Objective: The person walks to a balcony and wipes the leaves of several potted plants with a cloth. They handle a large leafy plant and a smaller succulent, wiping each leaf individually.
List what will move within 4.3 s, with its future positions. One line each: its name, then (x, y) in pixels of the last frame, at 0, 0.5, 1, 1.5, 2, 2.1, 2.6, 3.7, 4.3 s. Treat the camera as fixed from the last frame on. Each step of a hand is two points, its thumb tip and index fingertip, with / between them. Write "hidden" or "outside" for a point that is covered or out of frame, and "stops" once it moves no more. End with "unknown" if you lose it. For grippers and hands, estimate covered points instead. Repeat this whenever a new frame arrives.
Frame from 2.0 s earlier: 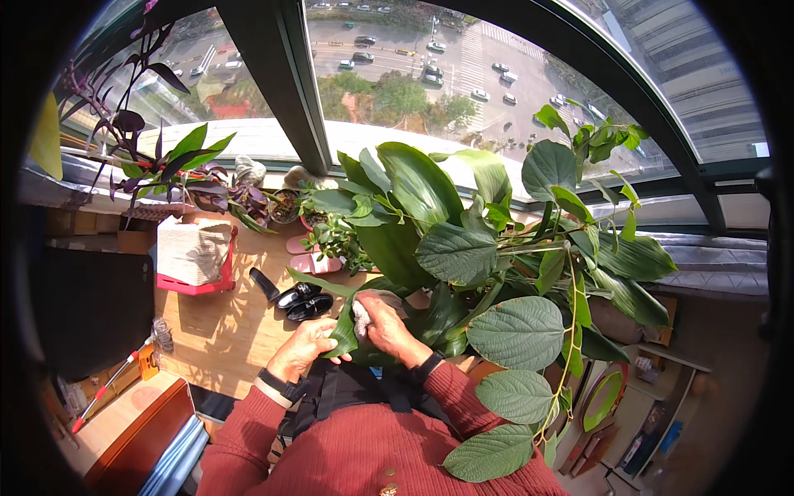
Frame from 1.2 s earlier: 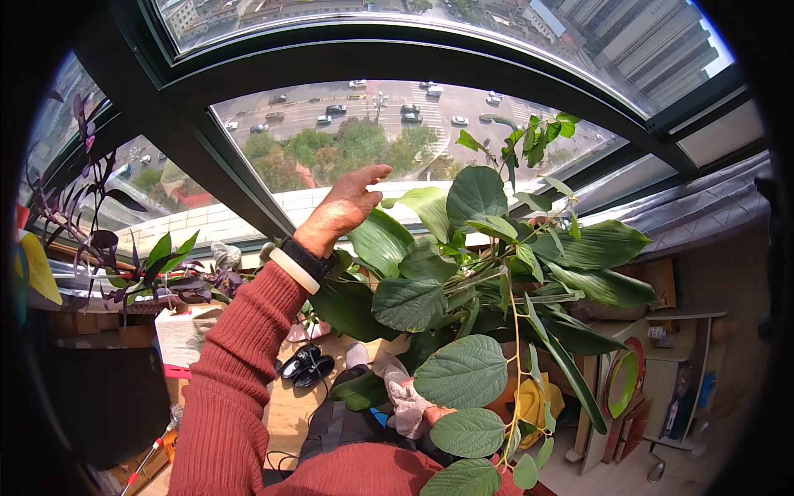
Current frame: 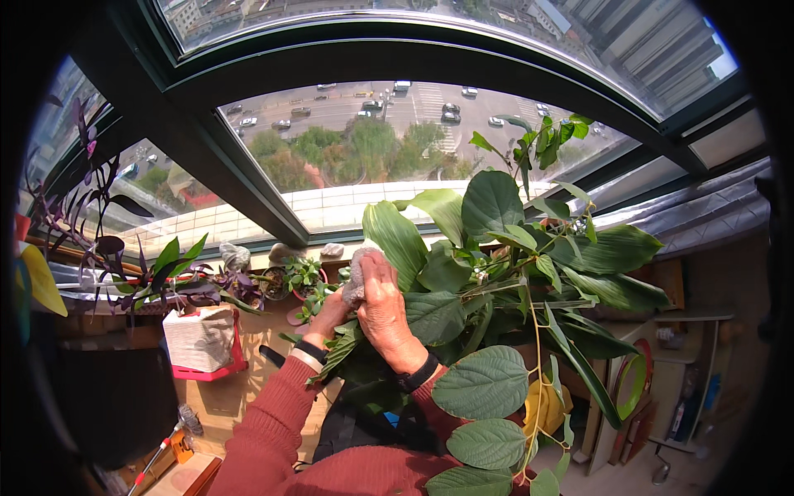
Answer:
pale pinkish-grey cloth: (356, 279) (391, 298) (390, 293) (408, 290) (380, 287) (369, 288) (376, 288) (384, 293) (386, 296)
left hand: (351, 292)/(352, 283) (383, 217)/(383, 215) (399, 226)/(400, 211) (379, 255)/(386, 239) (335, 268)/(365, 252) (330, 272)/(363, 255) (319, 275)/(348, 256) (333, 284)/(353, 277) (335, 292)/(347, 279)
right hand: (366, 296)/(362, 261) (398, 316)/(394, 288) (398, 316)/(389, 282) (414, 298)/(423, 259) (374, 312)/(390, 264) (342, 330)/(345, 283) (363, 312)/(352, 278) (390, 292)/(387, 274) (390, 298)/(384, 280)

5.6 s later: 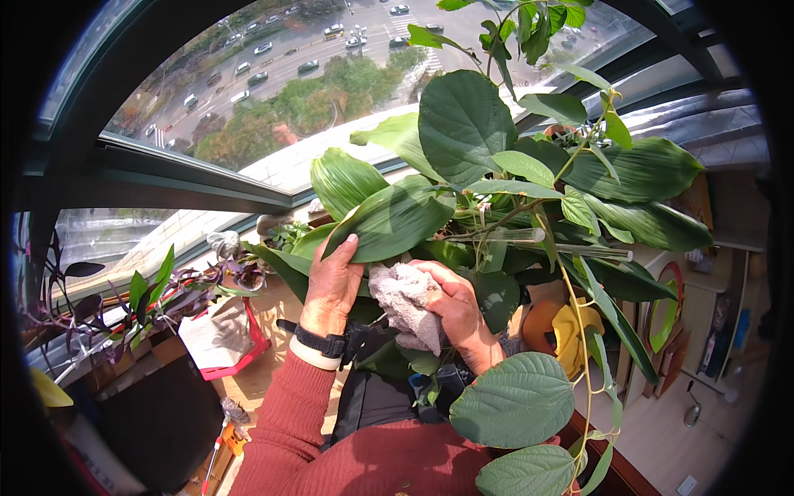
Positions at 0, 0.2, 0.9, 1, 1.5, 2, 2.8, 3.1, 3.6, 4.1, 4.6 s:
pale pinkish-grey cloth: (406, 301) (360, 265) (372, 247) (360, 262) (359, 270) (373, 269) (369, 275) (416, 235) (404, 259) (407, 268) (386, 217)
left hand: (355, 234)/(359, 214) (334, 258)/(349, 238) (314, 270)/(341, 246) (319, 278)/(335, 251) (305, 289)/(327, 264) (302, 292)/(322, 262) (332, 253)/(299, 227) (398, 157)/(402, 157) (395, 136)/(398, 132) (350, 200)/(359, 187) (310, 219)/(354, 200)
right hand: (418, 294)/(403, 263) (365, 291)/(358, 244) (374, 255)/(360, 236) (372, 261)/(356, 243) (368, 271)/(351, 251) (379, 270)/(362, 246) (367, 283)/(348, 256) (357, 277)/(350, 271) (375, 260)/(365, 250) (421, 269)/(411, 233) (345, 251)/(341, 214)

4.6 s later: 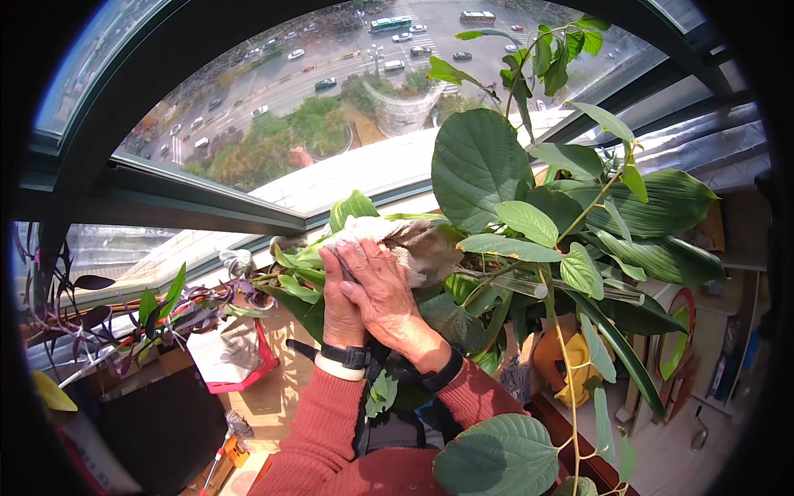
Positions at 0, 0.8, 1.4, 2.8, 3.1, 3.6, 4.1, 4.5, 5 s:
pale pinkish-grey cloth: (399, 250) (415, 255) (402, 249) (382, 275) (402, 352) (523, 377) (606, 387) (578, 451) (572, 437)
left hand: (323, 251)/(367, 232) (367, 250)/(370, 230) (329, 253)/(346, 239) (321, 260)/(364, 264) (326, 253)/(343, 237) (307, 338)/(312, 294) (480, 485)/(461, 424) outside/(532, 422) outside/(488, 420)
right hand: (357, 283)/(354, 246) (406, 256)/(405, 231) (395, 263)/(392, 235) (375, 318)/(355, 297) (433, 402)/(411, 388) (535, 381)/(525, 363) (648, 379)/(629, 331) (543, 477)/outside (576, 423)/(582, 431)

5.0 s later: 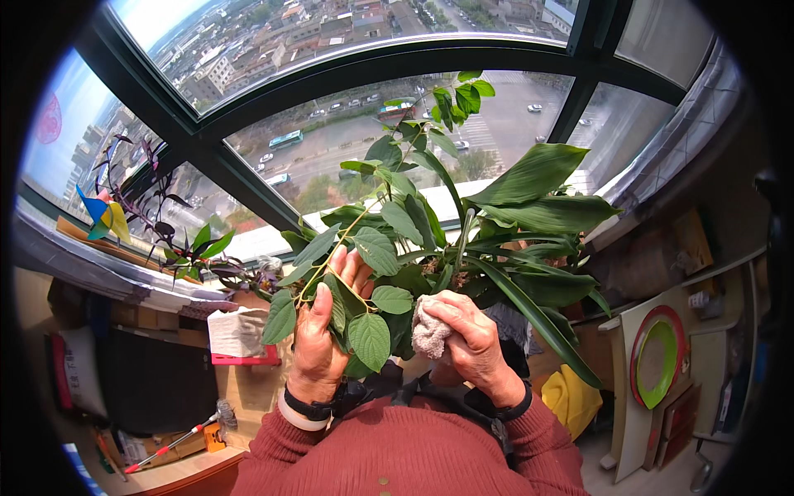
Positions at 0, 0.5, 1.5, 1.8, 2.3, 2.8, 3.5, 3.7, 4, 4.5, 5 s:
pale pinkish-grey cloth: (433, 326) (363, 237) (462, 286) (415, 213) (424, 285) (417, 267) (366, 205) (339, 234) (304, 284) (475, 374) (483, 420)
left hand: (321, 282)/(345, 246) (312, 292)/(342, 248) (405, 219)/(408, 205) (419, 234)/(421, 210) (393, 239)/(397, 213) (375, 224)/(394, 211) (249, 277)/(311, 238) (247, 288)/(295, 256) (240, 323)/(260, 290) (346, 354)/(363, 342) (427, 363)/(447, 351)
right hand: (447, 326)/(428, 303) (365, 273)/(344, 233) (480, 286)/(469, 249) (432, 223)/(426, 186) (437, 282)/(429, 255) (429, 271)/(418, 243) (387, 234)/(352, 188) (295, 274)/(288, 241) (261, 344)/(236, 302) (481, 376)/(480, 349) (492, 422)/(500, 398)

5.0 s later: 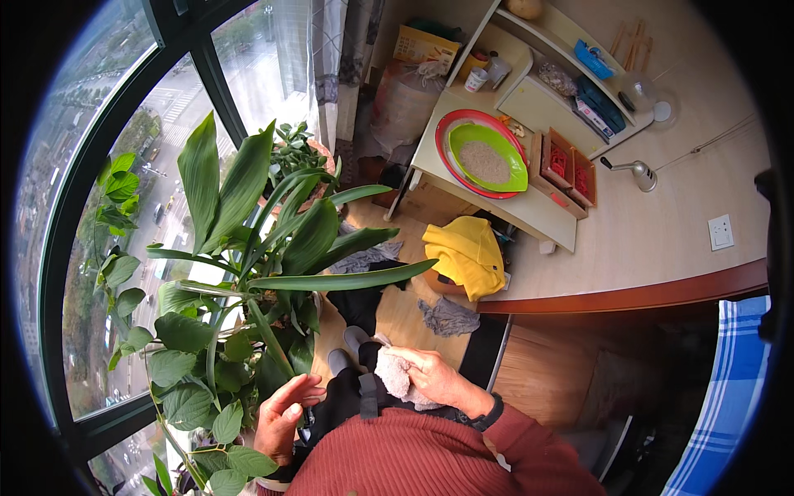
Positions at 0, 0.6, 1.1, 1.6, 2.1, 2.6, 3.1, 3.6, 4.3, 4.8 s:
pale pinkish-grey cloth: (399, 374) (442, 320) (456, 268) (429, 229) (363, 166) (344, 129) (300, 153) (317, 152) (322, 147) (305, 154)
left hand: (300, 408)/(306, 375) (354, 329)/(352, 307) (418, 282)/(407, 263) (393, 212)/(367, 184) (319, 162)/(291, 165) (292, 160)/(292, 171) (291, 168)/(295, 161) (299, 159)/(298, 157) (289, 166)/(294, 166) (288, 165)/(288, 166)
right hand: (408, 367)/(387, 348) (449, 308)/(432, 290) (458, 254)/(443, 243) (431, 204)/(415, 200) (359, 136)/(353, 135) (337, 118)/(335, 112) (307, 152)/(294, 146) (326, 145)/(310, 145) (333, 140)/(313, 141) (314, 147)/(295, 146)

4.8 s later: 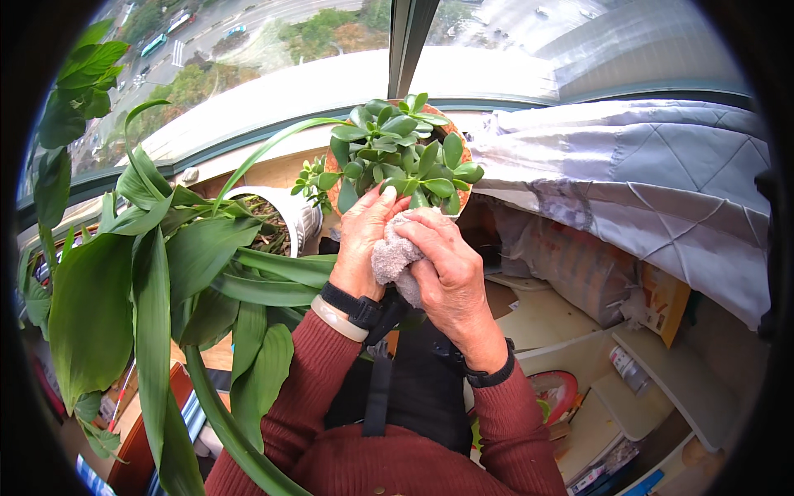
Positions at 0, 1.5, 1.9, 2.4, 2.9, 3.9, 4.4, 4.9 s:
pale pinkish-grey cloth: (396, 258) (457, 284) (433, 285) (388, 301) (447, 274) (443, 237) (447, 206) (470, 190)
left hand: (391, 190)/(397, 181) (356, 235)/(349, 224) (385, 248)/(394, 237) (381, 257)/(389, 243) (379, 260)/(369, 235) (427, 213)/(432, 195) (427, 201)/(434, 184) (410, 192)/(424, 184)
right hand: (422, 258)/(403, 227) (482, 285)/(465, 265) (447, 276)/(443, 249) (403, 315)/(386, 288) (462, 271)/(461, 244) (444, 236)/(454, 208) (454, 215)/(452, 197) (478, 188)/(478, 171)

